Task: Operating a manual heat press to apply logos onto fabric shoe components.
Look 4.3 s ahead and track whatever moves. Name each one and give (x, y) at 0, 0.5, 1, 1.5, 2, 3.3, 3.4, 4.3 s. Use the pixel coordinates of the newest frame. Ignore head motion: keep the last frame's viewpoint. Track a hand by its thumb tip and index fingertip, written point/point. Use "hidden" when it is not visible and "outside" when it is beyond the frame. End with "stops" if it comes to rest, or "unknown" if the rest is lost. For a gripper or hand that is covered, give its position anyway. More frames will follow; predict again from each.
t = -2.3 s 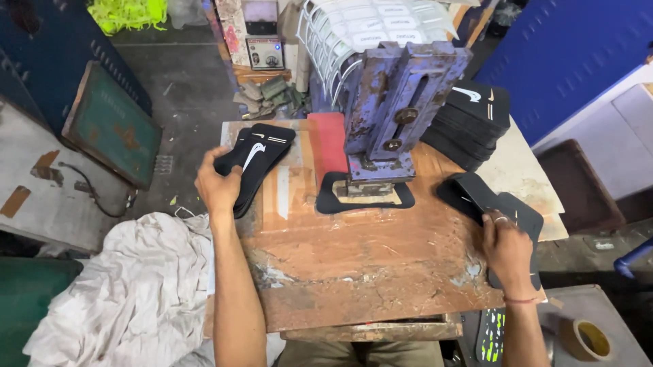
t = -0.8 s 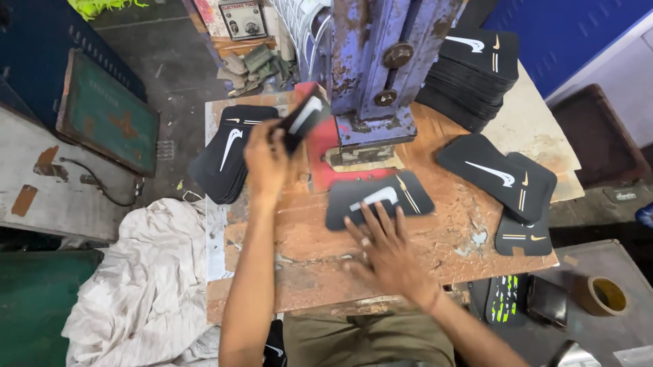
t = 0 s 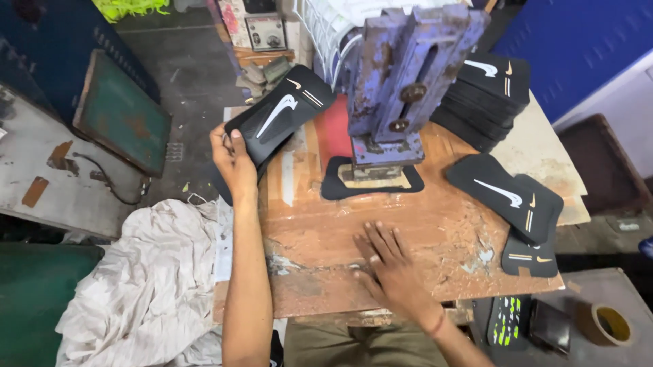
black fabric shoe piece with white swoosh: (276, 116) (266, 114) (248, 143) (252, 144) (252, 144) hidden hidden hidden
black fabric shoe piece with white swoosh: (372, 181) (372, 181) (372, 181) (372, 181) (372, 181) (285, 124) (273, 122) (250, 112)
black fabric shoe piece with white swoosh: (501, 195) (501, 195) (501, 195) (494, 190) (398, 241) (379, 182) (377, 181) (373, 176)
left hand: (235, 130)/(232, 123) (226, 131)/(220, 124) (230, 155)/(212, 135) (268, 171)/(236, 135) (270, 166)/(236, 133) (242, 138)/(238, 131) (232, 139)/(228, 133) (213, 135)/(203, 125)
right hand: (356, 272)/(357, 232) (364, 275)/(365, 243) (364, 273)/(366, 242) (473, 202)/(490, 178) (374, 268)/(382, 238) (340, 235)/(347, 194) (337, 228)/(344, 188) (351, 286)/(348, 271)

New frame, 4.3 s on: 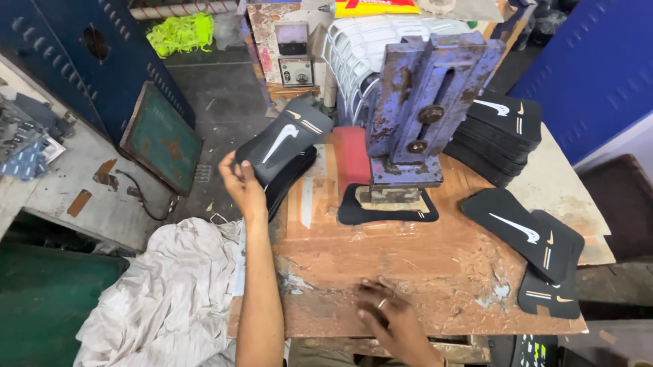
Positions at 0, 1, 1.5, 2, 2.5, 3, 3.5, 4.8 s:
black fabric shoe piece with white swoosh: (281, 143) (275, 175) stops
black fabric shoe piece with white swoosh: (517, 229) (517, 229) (517, 229) (517, 229) (517, 229) (517, 229) (517, 229) (418, 265)
left hand: (246, 161)/(238, 152) (282, 208)/(261, 165) (318, 165)/(297, 137) (316, 158)/(314, 147) (316, 158)/(308, 144) (311, 159)/(301, 144) (306, 160)/(294, 145) (341, 181)/(338, 168)
right hand: (362, 312)/(360, 296) (383, 288)/(364, 276) (376, 287)/(366, 284) (372, 287)/(368, 284) (374, 288)/(373, 285) (373, 294)/(375, 293) (378, 295)/(379, 295) (402, 289)/(410, 268)

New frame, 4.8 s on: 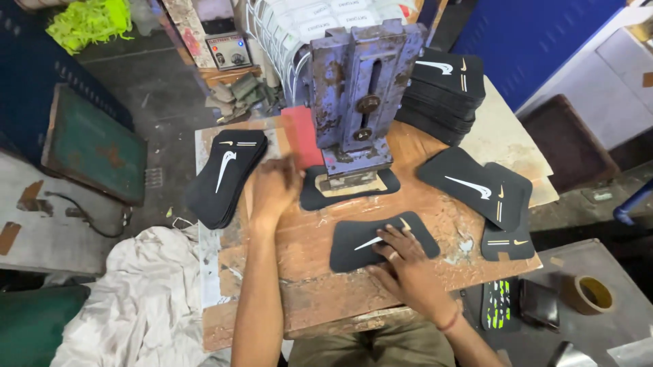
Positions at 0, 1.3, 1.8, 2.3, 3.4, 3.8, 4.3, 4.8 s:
black fabric shoe piece with white swoosh: (350, 189) (249, 138) (245, 135) (240, 132) (228, 167) stops
black fabric shoe piece with white swoosh: (384, 242) (353, 187) stops
black fabric shoe piece with white swoosh: (470, 187) (470, 187) (470, 187) (470, 187) (470, 187) (470, 187) (429, 217) (374, 241)
left hand: (295, 167)/(289, 153) (206, 156)/(203, 149) (202, 152)/(199, 145) (201, 153)/(193, 144) (251, 182)/(220, 160) (252, 186)/(218, 159) (253, 182)/(215, 158) (310, 184)/(307, 170)
right hand: (372, 267)/(377, 245) (319, 238)/(323, 198) (328, 255)/(327, 217) (347, 283)/(347, 251) (349, 281)/(350, 255) (405, 234)/(413, 206) (428, 229)/(431, 217) (358, 263)/(361, 243)

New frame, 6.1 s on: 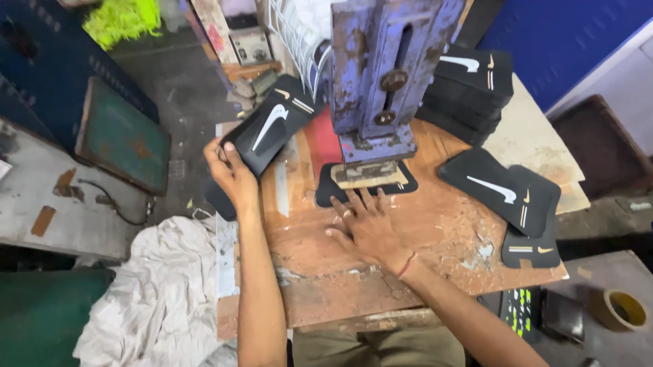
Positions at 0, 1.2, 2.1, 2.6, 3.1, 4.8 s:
black fabric shoe piece with white swoosh: (269, 125) (244, 152) (251, 152) stops
left hand: (228, 143)/(224, 137) (221, 164)/(209, 147) (268, 173)/(230, 148) stops
right hand: (329, 232)/(335, 198) (334, 231)/(342, 231) (480, 228)/(437, 224) (448, 235)/(427, 231) (459, 231)/(425, 232) (427, 248)/(412, 244)

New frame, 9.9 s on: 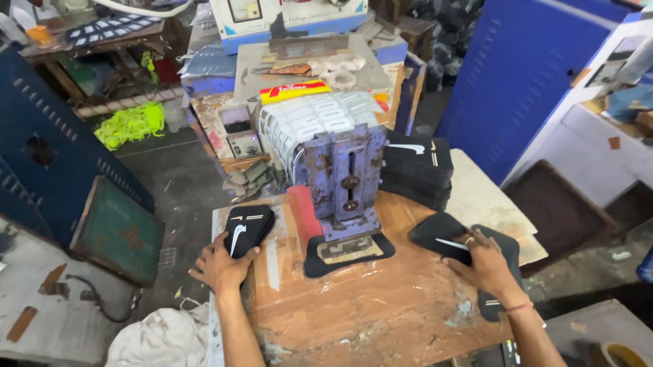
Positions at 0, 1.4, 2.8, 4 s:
black fabric shoe piece with white swoosh: (349, 255) (348, 259) (242, 230) (237, 240)
black fabric shoe piece with white swoosh: (459, 243) (379, 307) (351, 253) (351, 253)
left hand: (259, 251)/(225, 233) (310, 257)/(306, 242) (228, 241)/(216, 226) (254, 262)/(219, 238)
right hand: (446, 258)/(459, 237) (367, 338)/(368, 312) (355, 340)/(356, 331) (479, 262)/(500, 245)

